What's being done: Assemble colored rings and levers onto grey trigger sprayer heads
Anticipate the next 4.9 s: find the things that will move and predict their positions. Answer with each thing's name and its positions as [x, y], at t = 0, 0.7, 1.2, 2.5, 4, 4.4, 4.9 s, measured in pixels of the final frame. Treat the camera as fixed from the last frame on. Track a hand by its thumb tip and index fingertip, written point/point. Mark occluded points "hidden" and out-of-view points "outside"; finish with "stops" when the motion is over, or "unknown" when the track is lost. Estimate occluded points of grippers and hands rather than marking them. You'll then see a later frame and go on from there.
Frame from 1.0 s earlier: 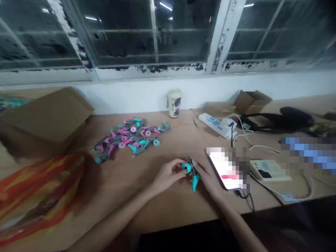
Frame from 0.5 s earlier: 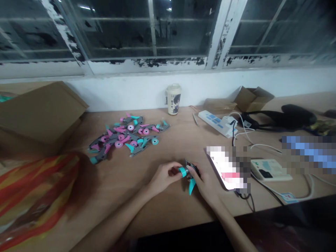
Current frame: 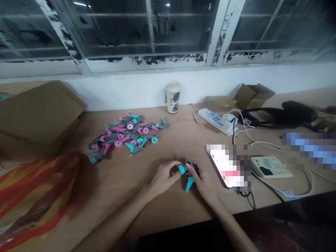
grey trigger sprayer head with teal ring and lever: [188, 173] [187, 172] [187, 171] [174, 158] [172, 157] stops
small white round insert: hidden hidden hidden [159, 152] [165, 155] [165, 156] hidden
left hand: [180, 172]/[184, 168] [178, 170]/[180, 172] [178, 171]/[179, 173] [155, 151]/[157, 156] [163, 156]/[165, 155] [162, 157]/[162, 157] [163, 159]/[164, 159]
right hand: [189, 166]/[187, 163] [189, 167]/[188, 163] [190, 166]/[188, 162] [172, 158]/[167, 150] [165, 163]/[163, 152] [164, 163]/[163, 153] [163, 166]/[162, 155]

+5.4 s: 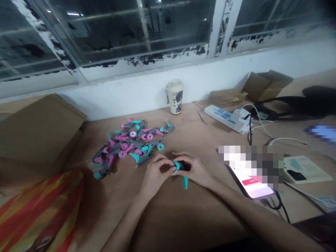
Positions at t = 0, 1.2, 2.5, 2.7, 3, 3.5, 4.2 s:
grey trigger sprayer head with teal ring and lever: [183, 169] [198, 132] [203, 132] stops
grey trigger sprayer head with teal ring and lever: [158, 146] [167, 153] [180, 172] stops
left hand: [174, 167]/[174, 166] [167, 156]/[171, 153] [173, 168]/[176, 166] [173, 167]/[175, 166] [172, 167]/[174, 167] [173, 168]/[176, 164] [172, 168]/[177, 165]
right hand: [174, 174]/[172, 162] [192, 132]/[190, 127] [177, 172]/[176, 163] stops

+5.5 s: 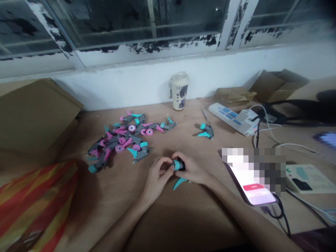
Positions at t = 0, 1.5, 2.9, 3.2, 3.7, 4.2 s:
grey trigger sprayer head with teal ring and lever: [180, 170] [180, 170] [180, 168] [185, 164] [176, 170] [180, 175]
left hand: [173, 167]/[174, 165] [173, 166]/[174, 165] [172, 163]/[171, 163] [174, 166]/[175, 160] [173, 169]/[175, 158] [174, 172]/[180, 165]
right hand: [176, 173]/[173, 163] [176, 172]/[173, 163] [172, 171]/[174, 163] [177, 164]/[181, 159] [173, 169]/[165, 159] [178, 167]/[169, 165]

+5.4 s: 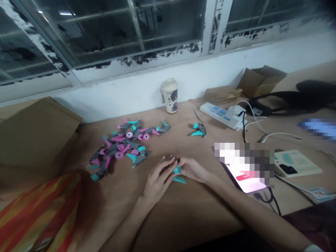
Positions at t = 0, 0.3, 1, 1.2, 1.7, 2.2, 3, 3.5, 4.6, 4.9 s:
grey trigger sprayer head with teal ring and lever: [177, 173] [177, 173] [177, 172] [177, 172] [176, 171] [173, 169] [167, 165] [168, 165] [167, 168] [165, 168]
left hand: [174, 174]/[179, 164] [174, 175]/[179, 165] [174, 174]/[179, 165] [174, 174]/[179, 164] [174, 172]/[179, 165] [172, 170]/[176, 163] [166, 165]/[166, 156] [166, 165]/[168, 157] [169, 164]/[166, 158] [166, 162]/[164, 156]
right hand: [179, 166]/[171, 162] [177, 165]/[169, 161] [179, 166]/[171, 161] [178, 164]/[172, 160] [182, 165]/[179, 160] [180, 162]/[181, 158] [175, 161]/[172, 158] [176, 161]/[169, 159] [177, 156]/[171, 159] [175, 159]/[168, 158]

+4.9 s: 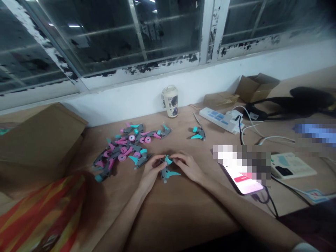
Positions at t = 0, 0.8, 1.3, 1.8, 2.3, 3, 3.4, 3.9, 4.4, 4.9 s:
left hand: [166, 164]/[165, 158] [169, 169]/[169, 157] [170, 171]/[171, 157] [171, 172]/[171, 158] [172, 172]/[171, 157] [170, 169]/[167, 155] [171, 169]/[168, 156] [173, 169]/[169, 157] [165, 162]/[162, 155] [166, 163]/[162, 155]
right hand: [176, 160]/[169, 160] [174, 164]/[173, 165] [173, 171]/[171, 163] [171, 171]/[171, 166] [172, 169]/[174, 165] [174, 166]/[178, 162] [177, 169]/[178, 171] [177, 167]/[179, 170] [181, 158]/[182, 163] [184, 157]/[188, 165]

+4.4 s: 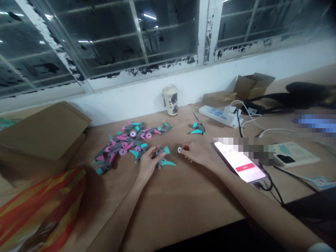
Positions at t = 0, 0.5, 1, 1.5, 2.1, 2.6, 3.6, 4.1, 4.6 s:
grey trigger sprayer head with teal ring and lever: [163, 157] [163, 157] [169, 154] [166, 156] [168, 160] stops
small white round insert: [180, 150] [183, 149] [183, 146] [181, 144] [172, 152] [170, 159] [171, 160] [171, 161] hidden
left hand: [165, 153]/[162, 147] [165, 154]/[162, 147] [170, 158]/[163, 155] [167, 158]/[163, 151] [170, 160]/[169, 156] [171, 161]/[169, 159] [169, 162]/[170, 160] [170, 161]/[171, 160] [168, 162]/[171, 163]
right hand: [181, 150]/[182, 155] [183, 148]/[187, 156] [184, 147]/[186, 152] [181, 138]/[185, 139] [174, 152]/[173, 152] [170, 158]/[170, 160] [177, 162]/[172, 160] [177, 162]/[172, 159] [174, 163]/[168, 162]

